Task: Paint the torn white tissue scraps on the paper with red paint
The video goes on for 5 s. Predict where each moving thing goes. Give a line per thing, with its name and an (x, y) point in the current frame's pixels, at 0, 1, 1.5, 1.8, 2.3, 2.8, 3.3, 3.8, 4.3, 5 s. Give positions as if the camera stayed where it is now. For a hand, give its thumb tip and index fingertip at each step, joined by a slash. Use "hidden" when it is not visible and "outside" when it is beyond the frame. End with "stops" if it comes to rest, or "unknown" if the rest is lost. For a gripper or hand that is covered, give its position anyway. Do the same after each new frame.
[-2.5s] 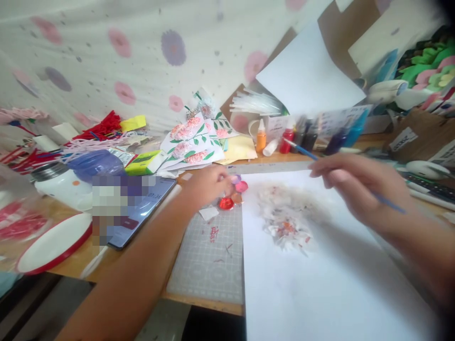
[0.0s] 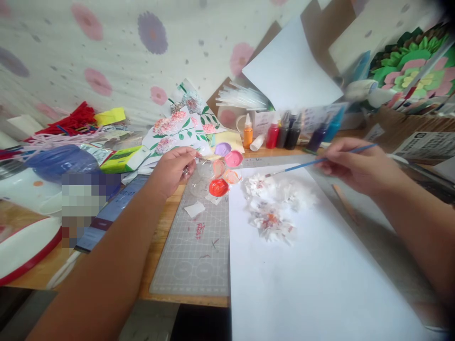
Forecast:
blue paintbrush: (318, 161) (306, 173) (306, 187) (300, 187) (301, 161) (321, 166) (323, 168) (326, 169) (314, 177) (322, 178)
clear plastic paint palette: (212, 170) (235, 195) (234, 195) (236, 196) (222, 178) (216, 170) (217, 173) stops
left hand: (197, 156)/(198, 159) (221, 169)/(224, 175) (222, 170)/(224, 174) (223, 172)/(226, 176) (208, 164)/(210, 167) (201, 160)/(202, 162) stops
right hand: (319, 156)/(325, 161) (310, 169)/(310, 175) (306, 184)/(308, 193) (297, 180)/(301, 191) (309, 155)/(312, 158) (319, 161)/(322, 168) (321, 164)/(324, 172) (321, 166)/(322, 174) (309, 179)/(306, 181) (319, 176)/(316, 180)

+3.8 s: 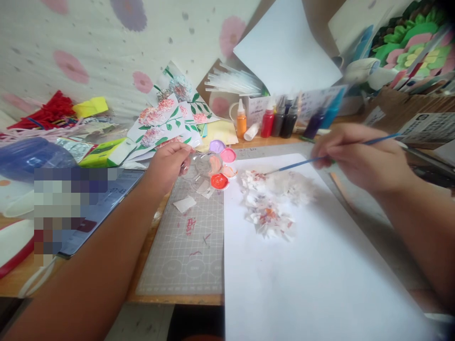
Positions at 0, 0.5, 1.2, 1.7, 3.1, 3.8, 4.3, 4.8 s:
blue paintbrush: (324, 156) (311, 165) (319, 166) (305, 176) (311, 170) (328, 179) (324, 195) (327, 197)
clear plastic paint palette: (208, 166) (207, 164) (209, 166) (209, 166) (226, 187) (230, 189) (230, 189) (235, 191)
left hand: (191, 151)/(194, 154) (190, 150)/(193, 153) (191, 151)/(194, 153) (192, 150)/(194, 154) (212, 159)/(214, 165) (216, 164)/(217, 169) (215, 163)/(217, 168) (221, 166)/(223, 172)
right hand: (320, 152)/(320, 162) (306, 168)/(303, 170) (316, 164)/(313, 168) (299, 176)/(296, 183) (296, 176)/(294, 178) (305, 181)/(303, 191) (302, 197)/(297, 207) (304, 197)/(298, 207)

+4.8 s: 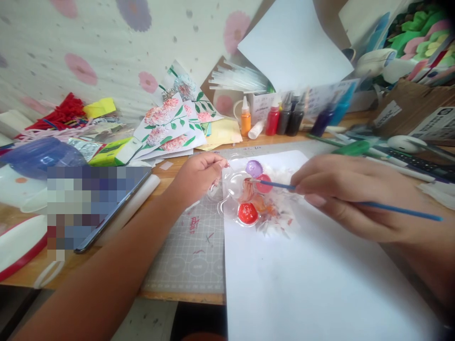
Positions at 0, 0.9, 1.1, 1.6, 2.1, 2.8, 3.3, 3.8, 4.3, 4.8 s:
blue paintbrush: (338, 198) (354, 179) (355, 180) (355, 180) (352, 179) (351, 149) (317, 153) (328, 151) (327, 138) (319, 141)
clear plastic paint palette: (239, 190) (242, 188) (241, 190) (243, 192) (246, 192) (238, 183) (207, 151) (208, 151) (210, 153) (206, 148)
left hand: (225, 164)/(227, 170) (225, 162)/(229, 167) (224, 162)/(228, 168) (225, 163)/(230, 168) (226, 163)/(229, 168) (214, 157)/(219, 162) (187, 146)/(189, 147) (186, 144)/(188, 146) stops
right hand: (312, 198)/(306, 208) (334, 176)/(328, 191) (346, 175)/(331, 192) (353, 174)/(339, 195) unknown

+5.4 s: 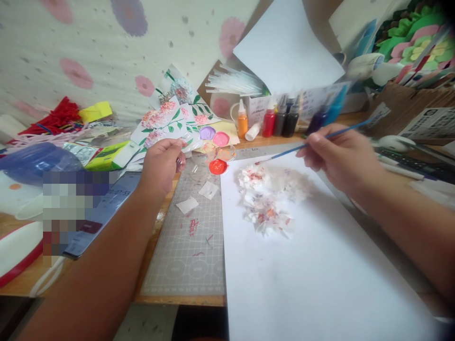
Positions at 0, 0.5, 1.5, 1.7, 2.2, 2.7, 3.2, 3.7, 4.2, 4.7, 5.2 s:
blue paintbrush: (311, 143) (308, 151) (315, 150) (305, 155) (302, 156) (323, 160) (316, 175) (314, 169) (322, 145) (343, 142) (326, 145)
clear plastic paint palette: (205, 152) (206, 154) (208, 156) (208, 156) (208, 158) (222, 171) (227, 173) (228, 173) (219, 167) (214, 167) (214, 160)
left hand: (183, 145)/(186, 148) (186, 144)/(187, 148) (187, 144)/(188, 149) (188, 145)/(189, 149) (188, 146)/(191, 149) (200, 152)/(205, 156) (206, 155)/(209, 159) (207, 156)/(211, 160) (198, 154)/(202, 156) (197, 153)/(200, 161) (194, 148)/(198, 152)
right hand: (305, 135)/(313, 144) (297, 144)/(302, 154) (313, 138)/(314, 148) (298, 149)/(302, 159) (296, 149)/(297, 161) (315, 159)/(310, 169) (300, 178)/(297, 186) (311, 170)/(303, 176) (337, 133)/(335, 140) (348, 134)/(348, 138) (336, 141)/(338, 140)

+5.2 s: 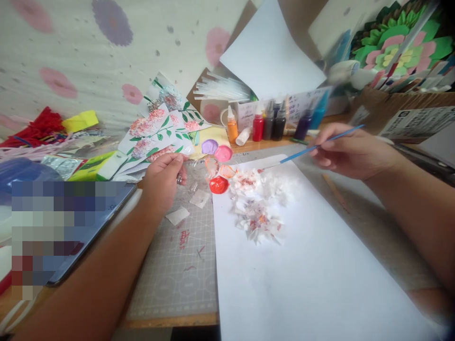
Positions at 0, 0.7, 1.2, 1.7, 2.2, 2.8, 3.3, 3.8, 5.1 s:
blue paintbrush: (311, 149) (285, 162) (286, 159) (297, 152) (305, 152) (304, 149) (298, 158) (292, 168) (289, 164)
right hand: (320, 145)/(322, 144) (288, 155)/(293, 161) (289, 150)/(296, 158) (300, 139)/(306, 148) (308, 139)/(314, 148) (302, 139)/(305, 151) (302, 143)/(302, 156) (297, 154)/(298, 164) (296, 151)/(298, 161)

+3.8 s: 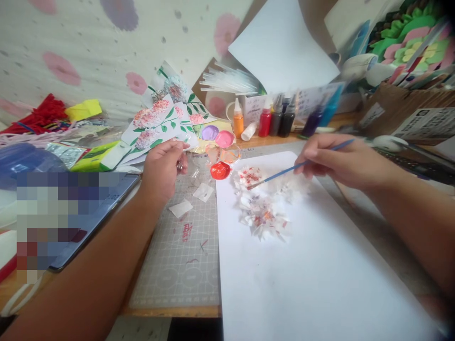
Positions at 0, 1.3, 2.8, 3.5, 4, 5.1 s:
blue paintbrush: (301, 165) (299, 160) (303, 163) (303, 154) (301, 153) (307, 152)
right hand: (309, 150)/(308, 161) (310, 146)/(309, 158) (297, 155)/(298, 167) (301, 137)/(303, 154) (295, 133)/(303, 150) (310, 143)/(307, 155)

